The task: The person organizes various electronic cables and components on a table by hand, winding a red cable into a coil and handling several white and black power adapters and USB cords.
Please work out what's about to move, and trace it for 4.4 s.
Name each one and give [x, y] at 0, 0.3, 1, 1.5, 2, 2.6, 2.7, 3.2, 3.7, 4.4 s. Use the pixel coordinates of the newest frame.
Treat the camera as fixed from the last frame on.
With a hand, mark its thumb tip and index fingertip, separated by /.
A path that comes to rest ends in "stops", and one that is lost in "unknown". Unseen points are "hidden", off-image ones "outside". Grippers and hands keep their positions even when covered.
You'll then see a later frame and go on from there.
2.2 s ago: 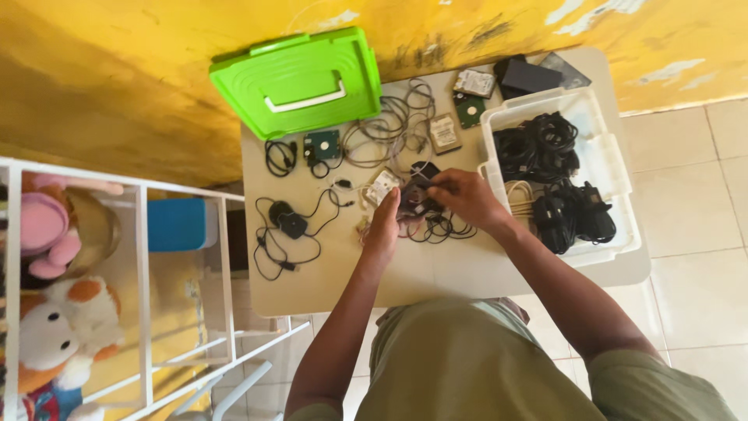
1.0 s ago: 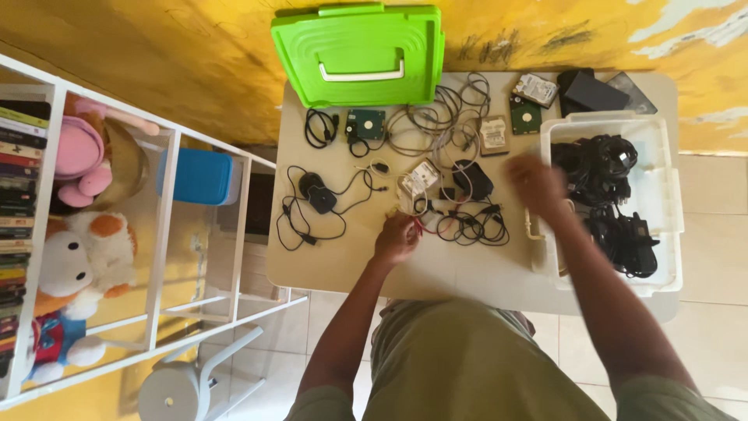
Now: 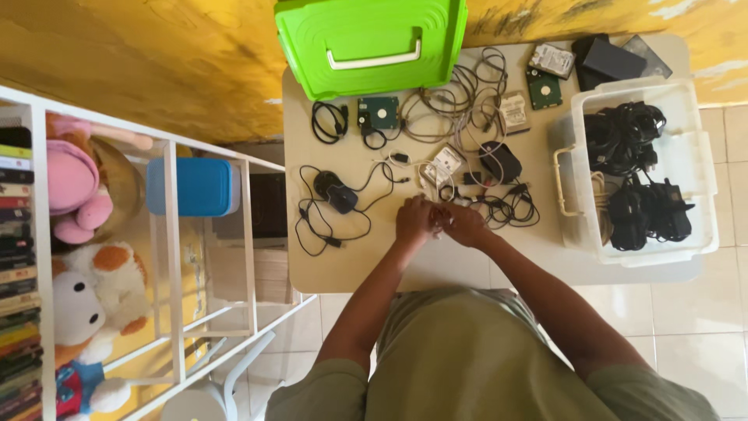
flat red cable: [438, 218] [436, 208] [503, 174] [540, 157] [543, 131] [477, 174] [485, 173] [530, 109] [489, 99] [492, 158]
left hand: [436, 221]/[432, 209] [425, 203]/[425, 194] [429, 184]/[435, 182] [356, 181]/[365, 168] [313, 158]/[320, 145] [466, 177]/[469, 176] [479, 186]/[479, 184] [443, 180]/[444, 182] [439, 119]/[452, 126] [474, 127]/[483, 124]
right hand: [440, 222]/[435, 205] [466, 205]/[461, 183] [572, 170]/[571, 157] [714, 119]/[710, 110] outside/[735, 122] [514, 177]/[524, 134] [506, 183]/[509, 147] [662, 70]/[641, 95] [561, 82]/[552, 77] [510, 177]/[500, 162]

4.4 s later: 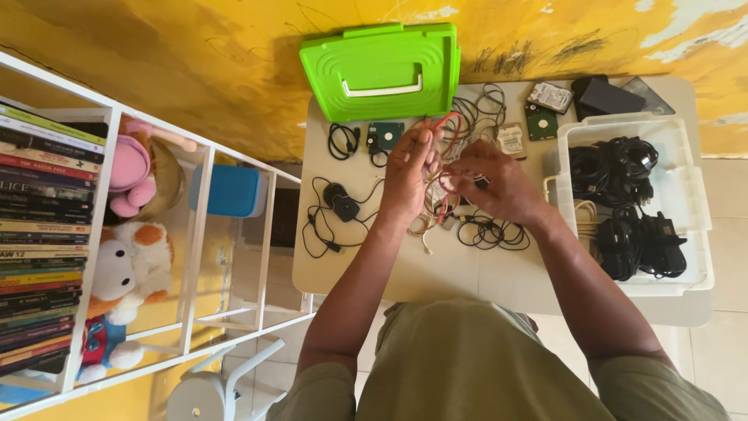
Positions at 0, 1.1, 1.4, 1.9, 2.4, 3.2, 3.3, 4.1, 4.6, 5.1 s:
flat red cable: [442, 164] [499, 142] [533, 129] [555, 117] [504, 108] [518, 114] [542, 114] [488, 156] [549, 112] [601, 84]
left hand: [425, 136]/[436, 135] [466, 179]/[474, 155] [415, 172]/[423, 167] [442, 210]/[442, 212] [469, 163]/[471, 150] [402, 193]/[402, 212] [417, 204]/[415, 223] [441, 176]/[441, 167] [412, 192]/[413, 187] [396, 199]/[397, 203]
right hand: [455, 181]/[449, 167] [512, 133]/[518, 127] [591, 86]/[601, 87] [572, 83]/[578, 78] [490, 130]/[489, 124] [641, 52]/[647, 52] [613, 69]/[613, 69] [533, 110]/[532, 109] [642, 46]/[643, 58] [639, 52]/[641, 63]

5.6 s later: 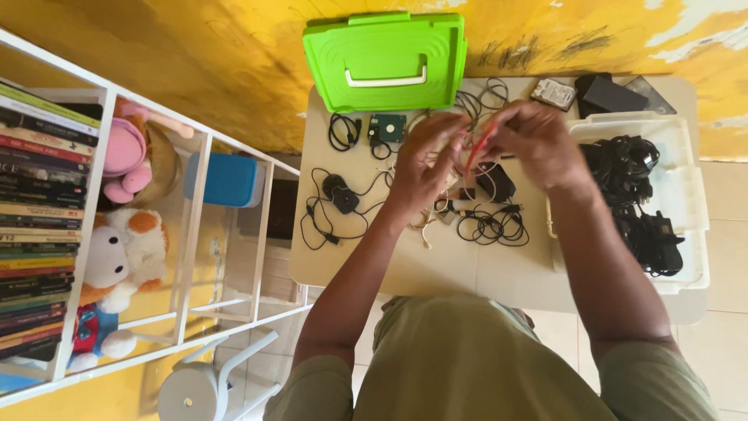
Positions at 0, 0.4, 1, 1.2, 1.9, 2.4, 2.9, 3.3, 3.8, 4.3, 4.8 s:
flat red cable: [479, 150] [470, 160] [438, 175] [443, 157] [409, 162] [441, 195] [448, 197] [467, 203] stops
left hand: [456, 142]/[461, 122] [464, 165]/[462, 136] [409, 136]/[414, 129] [374, 126]/[381, 126] [341, 101]/[349, 111] [431, 132]/[432, 155] [445, 148]/[451, 141] [449, 159]/[454, 150] [453, 174]/[458, 166] [454, 170]/[461, 160] [456, 186]/[460, 179]
right hand: [490, 131]/[488, 129] [475, 131]/[472, 137] [453, 158]/[444, 166] [489, 153]/[489, 153] [490, 173]/[483, 178] [466, 161]/[462, 127] [458, 145]/[455, 121] [467, 155]/[467, 139] [473, 174]/[473, 174] [466, 158]/[471, 163] [471, 189]/[467, 181]

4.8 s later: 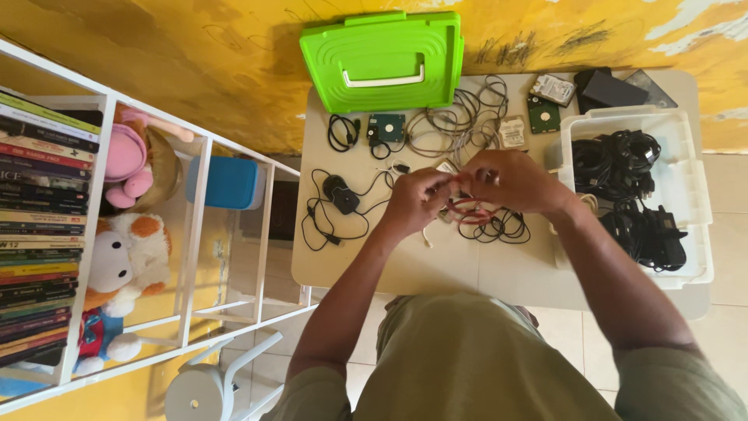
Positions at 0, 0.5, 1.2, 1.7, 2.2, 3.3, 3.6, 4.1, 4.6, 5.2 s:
flat red cable: [465, 201] [471, 208] [459, 195] [459, 194] [454, 191] [455, 198] [453, 187] [455, 184] [453, 194] [463, 182]
right hand: [468, 188]/[464, 180] [469, 193]/[466, 185] [460, 174]/[453, 171] [463, 184]/[459, 177] [458, 177]/[454, 174] [462, 191]/[464, 184] [459, 171]/[454, 171] [470, 173]/[464, 170] [463, 192]/[459, 189] [469, 168]/[459, 170]

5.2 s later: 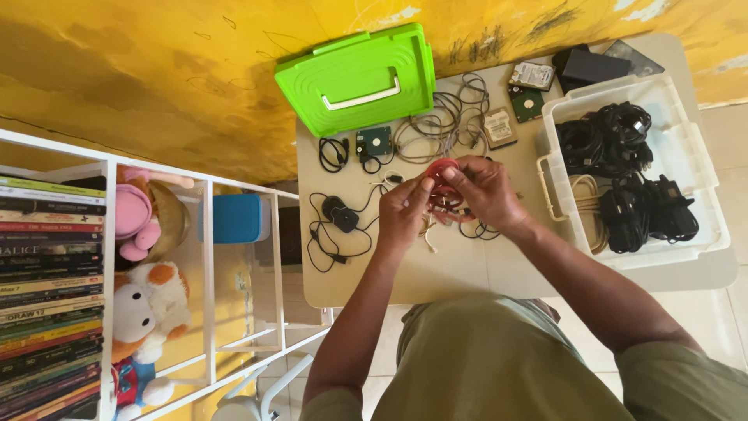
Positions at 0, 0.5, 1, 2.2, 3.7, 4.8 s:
flat red cable: [444, 187] [442, 205] [442, 188] [431, 202] [435, 186] [436, 191]
left hand: [430, 183]/[440, 172] [435, 199]/[440, 194] [436, 186]/[443, 186] [429, 200]/[432, 196] [438, 210]/[436, 201] [422, 185]/[427, 174]
right hand: [447, 172]/[439, 175] [447, 200]/[453, 200] [451, 174]/[438, 175] [443, 197]/[439, 194] [444, 175]/[438, 176] [440, 177]/[434, 179]

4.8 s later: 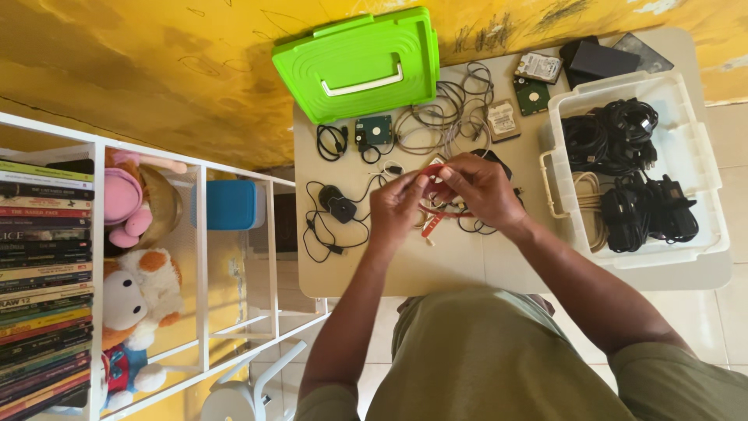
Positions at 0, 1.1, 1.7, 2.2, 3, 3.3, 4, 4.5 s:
flat red cable: [438, 187] [436, 184] [437, 171] [432, 166] [428, 168] [427, 168] [428, 171] [436, 174]
right hand: [444, 173]/[436, 175] [446, 178]/[439, 174] [442, 164]/[438, 163] [433, 178]/[428, 183] [458, 179]/[453, 169] [464, 169]/[461, 157] [443, 178]/[441, 170] [444, 182]/[447, 189]

